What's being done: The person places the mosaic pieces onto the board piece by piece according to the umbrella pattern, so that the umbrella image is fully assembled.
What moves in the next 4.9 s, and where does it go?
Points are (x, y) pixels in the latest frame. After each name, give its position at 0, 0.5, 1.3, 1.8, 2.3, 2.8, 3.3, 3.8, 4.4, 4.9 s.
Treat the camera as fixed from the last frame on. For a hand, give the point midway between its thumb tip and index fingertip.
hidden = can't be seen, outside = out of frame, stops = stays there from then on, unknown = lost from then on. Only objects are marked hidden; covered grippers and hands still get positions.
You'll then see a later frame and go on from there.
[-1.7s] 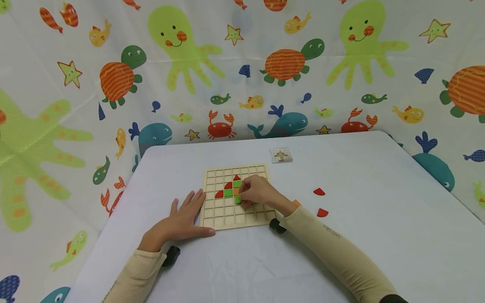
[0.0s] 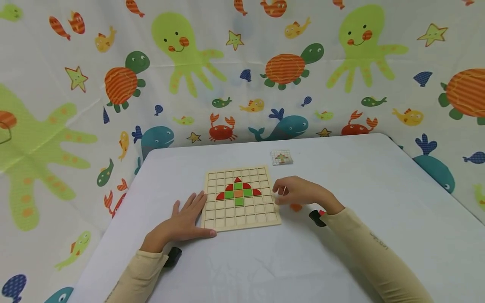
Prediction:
orange square tile: (296, 207) hidden hidden (285, 191) (271, 184) (255, 194) (238, 206) (241, 211) stops
right hand: (270, 200) (284, 208) (287, 200) (278, 189) (266, 183) (251, 193) (235, 205) (237, 210) stops

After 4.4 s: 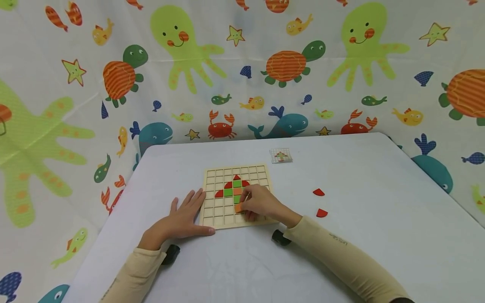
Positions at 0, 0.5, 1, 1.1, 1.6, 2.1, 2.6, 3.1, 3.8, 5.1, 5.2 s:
red quarter-circle tile: (319, 193) (319, 193) (319, 193) (319, 193) (319, 193) (319, 193) (319, 193) hidden hidden (286, 170) (284, 171)
right hand: (236, 207) (235, 207) (235, 203) (236, 201) (250, 186) (283, 180) (309, 191) (314, 191) (315, 192) (282, 171) (280, 172)

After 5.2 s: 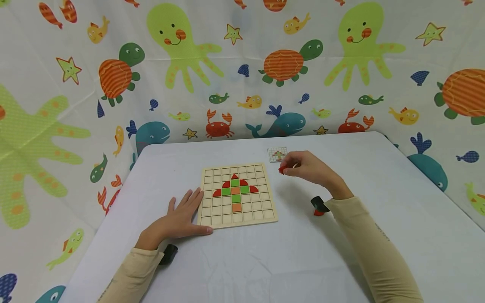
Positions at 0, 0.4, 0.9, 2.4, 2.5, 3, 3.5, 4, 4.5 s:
red quarter-circle tile: (282, 170) (270, 173) (259, 179) (239, 218) stops
right hand: (278, 171) (266, 174) (253, 179) (234, 217) stops

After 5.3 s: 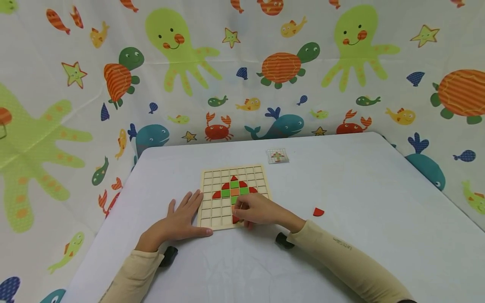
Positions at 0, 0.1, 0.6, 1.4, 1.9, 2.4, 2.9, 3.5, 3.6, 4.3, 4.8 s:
red quarter-circle tile: (318, 212) (318, 212) (318, 212) (318, 212) (316, 211) (308, 200) (305, 198) (298, 196) (294, 192) (253, 187) (228, 193)
right hand: (230, 216) (230, 215) (239, 211) (296, 205) (309, 207) (304, 201) (302, 200) (293, 192) (290, 189) (249, 186) (222, 193)

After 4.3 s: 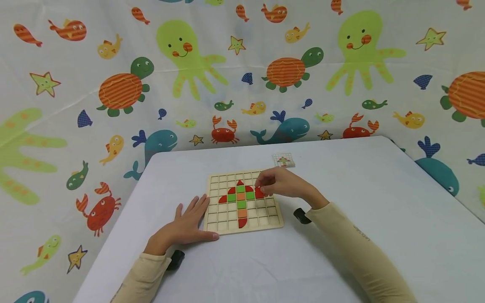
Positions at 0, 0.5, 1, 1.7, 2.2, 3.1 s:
red quarter-circle tile: (258, 191) (234, 197) (230, 214) (233, 224) (233, 223) hidden
right hand: (254, 190) (227, 197) (224, 213) (224, 221) (224, 222) unknown

